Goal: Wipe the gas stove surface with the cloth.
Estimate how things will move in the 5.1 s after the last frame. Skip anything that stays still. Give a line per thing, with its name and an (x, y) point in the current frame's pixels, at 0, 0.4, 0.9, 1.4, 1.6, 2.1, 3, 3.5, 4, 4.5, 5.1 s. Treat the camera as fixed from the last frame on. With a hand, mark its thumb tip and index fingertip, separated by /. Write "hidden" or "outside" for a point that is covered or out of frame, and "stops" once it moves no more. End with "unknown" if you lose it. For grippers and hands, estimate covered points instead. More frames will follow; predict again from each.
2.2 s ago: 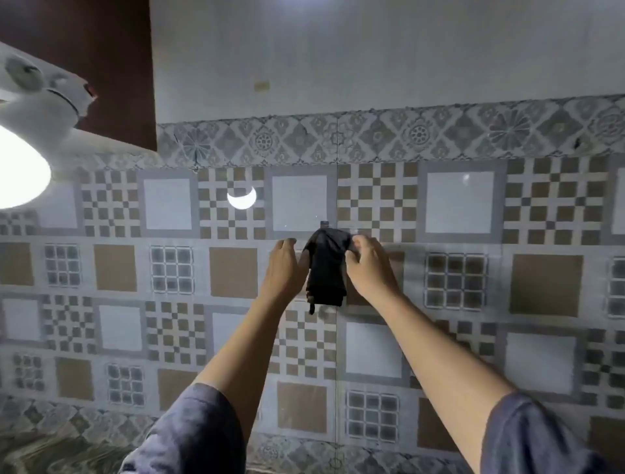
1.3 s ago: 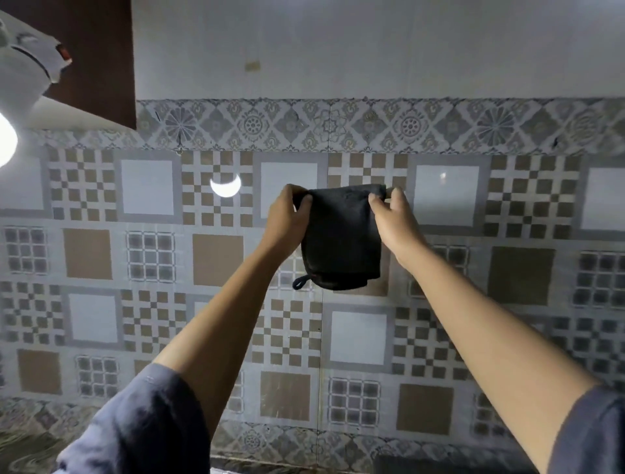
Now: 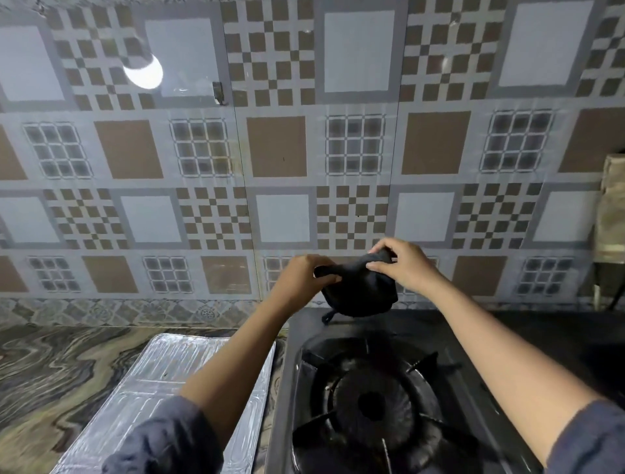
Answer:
dark grey cloth: (359, 288) (350, 294) (332, 322) (340, 325) (356, 322) (400, 320) (471, 321) (533, 321) (550, 320) (496, 319) (468, 351)
left hand: (337, 272)/(338, 265) (330, 288)/(330, 276) (310, 310)/(314, 306) (310, 321)/(307, 303) (316, 319)/(314, 301) (335, 318)/(330, 312) (430, 321)/(424, 309) (439, 320)/(433, 304) (437, 320)/(428, 304) (431, 324)/(419, 304) (426, 326)/(415, 307)
right hand: (367, 262)/(369, 255) (360, 279)/(362, 272) (331, 320)/(311, 308) (343, 324)/(328, 312) (358, 322)/(342, 310) (403, 318)/(389, 305) (482, 315)/(468, 303) (544, 315)/(529, 303) (538, 303)/(539, 288) (499, 312)/(493, 295) (479, 350)/(456, 333)

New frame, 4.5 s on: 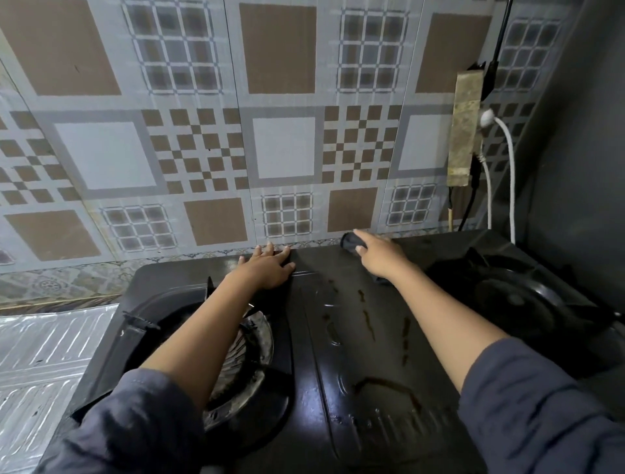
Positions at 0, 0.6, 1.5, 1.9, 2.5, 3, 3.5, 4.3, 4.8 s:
dark grey cloth: (358, 250) (321, 286) (424, 252) (393, 258) (336, 284) (329, 300) (330, 316) (370, 311) (330, 332)
left hand: (293, 263)/(287, 244) (288, 266)/(283, 248) (296, 262)/(286, 245) (298, 264)/(288, 246) (305, 283)/(297, 262) (310, 312)/(299, 288) (310, 324)/(297, 296) (319, 346)/(305, 330) (317, 359)/(299, 331)
right hand: (359, 243)/(358, 227) (329, 283)/(312, 269) (425, 231)/(426, 224) (384, 242)/(382, 225) (336, 274)/(318, 259) (334, 293)/(318, 276) (338, 312)/(320, 296) (384, 307)/(365, 283) (337, 322)/(313, 312)

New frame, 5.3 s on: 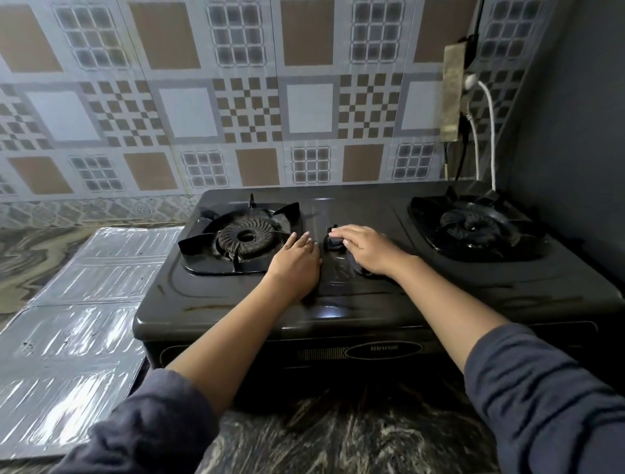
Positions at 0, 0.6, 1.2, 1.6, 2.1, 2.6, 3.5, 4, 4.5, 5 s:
dark grey cloth: (340, 245) (366, 250) (335, 271) (411, 282) (498, 286) (556, 286) (372, 283) (319, 287) (281, 290) (249, 291)
left hand: (318, 255)/(314, 237) (306, 270)/(310, 253) (301, 267)/(306, 256) (316, 267)/(314, 269) (324, 265)/(323, 262) (326, 266)/(327, 258) (291, 283)/(293, 280) (212, 295)/(220, 289) (165, 319)/(152, 289) (157, 321)/(142, 299)
right hand: (346, 240)/(330, 234) (374, 246)/(366, 233) (337, 265)/(324, 260) (419, 275)/(402, 266) (510, 277)/(492, 268) (580, 285)/(574, 273) (380, 286)/(376, 275) (330, 291)/(328, 280) (290, 296)/(291, 283) (259, 296)/(258, 281)

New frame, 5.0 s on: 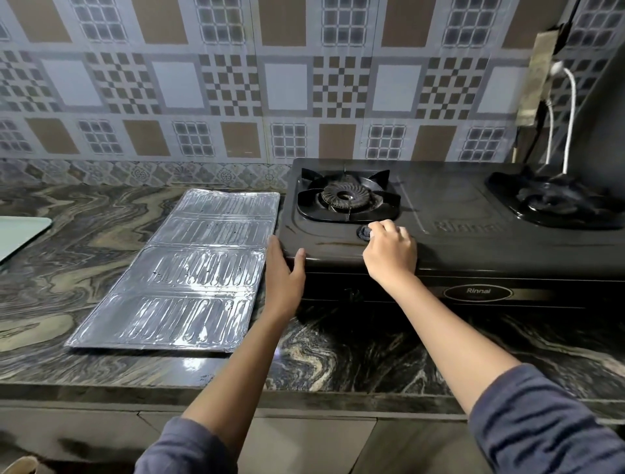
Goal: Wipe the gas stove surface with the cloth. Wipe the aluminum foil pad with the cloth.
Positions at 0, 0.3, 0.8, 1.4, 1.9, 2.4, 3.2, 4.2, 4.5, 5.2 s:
dark grey cloth: (366, 234) (341, 235) (292, 240) (282, 232) (364, 238) (381, 233) (279, 222) (260, 204) (246, 199) (192, 204)
left hand: (303, 247)/(281, 232) (296, 249)/(275, 233) (293, 250)/(276, 235) (292, 250)/(274, 238) (292, 249)/(275, 237) (293, 249)/(281, 235) (234, 259)/(245, 247) (173, 226)/(174, 219) stops
right hand: (377, 237)/(372, 227) (354, 241)/(345, 226) (299, 236)/(284, 227) (285, 227)/(273, 224) (368, 235)/(356, 231) (392, 233)/(388, 227) (285, 214)/(286, 210) (262, 201)/(267, 199) (247, 195)/(252, 190) (193, 202)/(190, 198)

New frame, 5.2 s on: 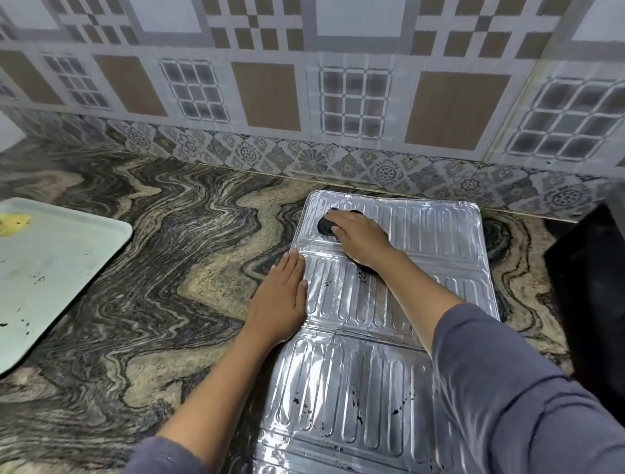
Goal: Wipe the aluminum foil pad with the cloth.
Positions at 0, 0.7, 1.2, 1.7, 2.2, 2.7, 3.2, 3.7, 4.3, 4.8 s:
dark grey cloth: (331, 226) (364, 243) (442, 270) (344, 264) (336, 264) (309, 297) (429, 321) (458, 378) (453, 381) (345, 364)
left hand: (306, 280)/(302, 253) (304, 278)/(299, 251) (303, 277)/(298, 250) (302, 277)/(297, 250) (290, 305)/(288, 271) (286, 303)/(285, 270) (285, 302)/(284, 272) (286, 304)/(284, 273) (268, 381)/(266, 337) (266, 382)/(267, 338)
right hand: (335, 224)/(326, 212) (373, 245)/(364, 237) (445, 279)/(455, 258) (345, 278)/(352, 244) (337, 279)/(342, 244) (317, 302)/(301, 284) (442, 337)/(429, 301) (452, 403)/(474, 361) (439, 397)/(466, 363) (336, 385)/(354, 341)

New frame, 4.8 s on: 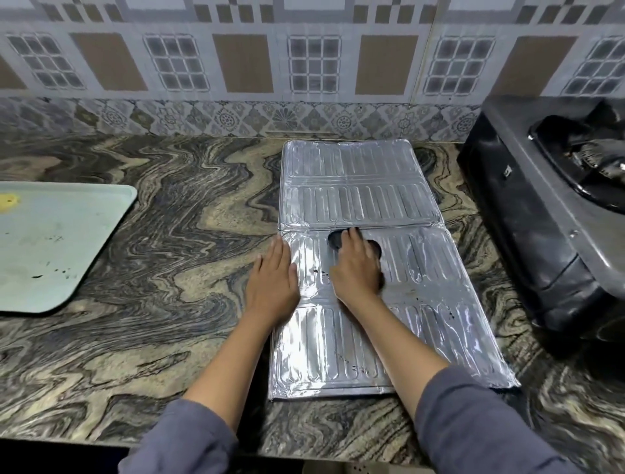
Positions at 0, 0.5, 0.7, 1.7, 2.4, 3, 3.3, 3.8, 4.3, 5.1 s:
dark grey cloth: (344, 242) (305, 263) (306, 273) (423, 278) (433, 298) (362, 314) (325, 317) (312, 355) (409, 344) (456, 373)
left hand: (292, 262)/(284, 237) (286, 262)/(281, 237) (285, 261)/(280, 235) (290, 261)/(280, 237) (290, 322)/(275, 292) (288, 324)/(274, 291) (286, 326)/(274, 294) (283, 328)/(275, 295) (285, 331)/(276, 298) (283, 332)/(278, 314)
right hand: (340, 257)/(347, 227) (312, 269)/(300, 249) (312, 279)/(298, 263) (425, 291)/(426, 265) (438, 311)/(435, 282) (367, 334)/(364, 292) (331, 332)/(323, 298) (322, 369)/(300, 342) (417, 361)/(404, 327) (459, 352)/(449, 334)

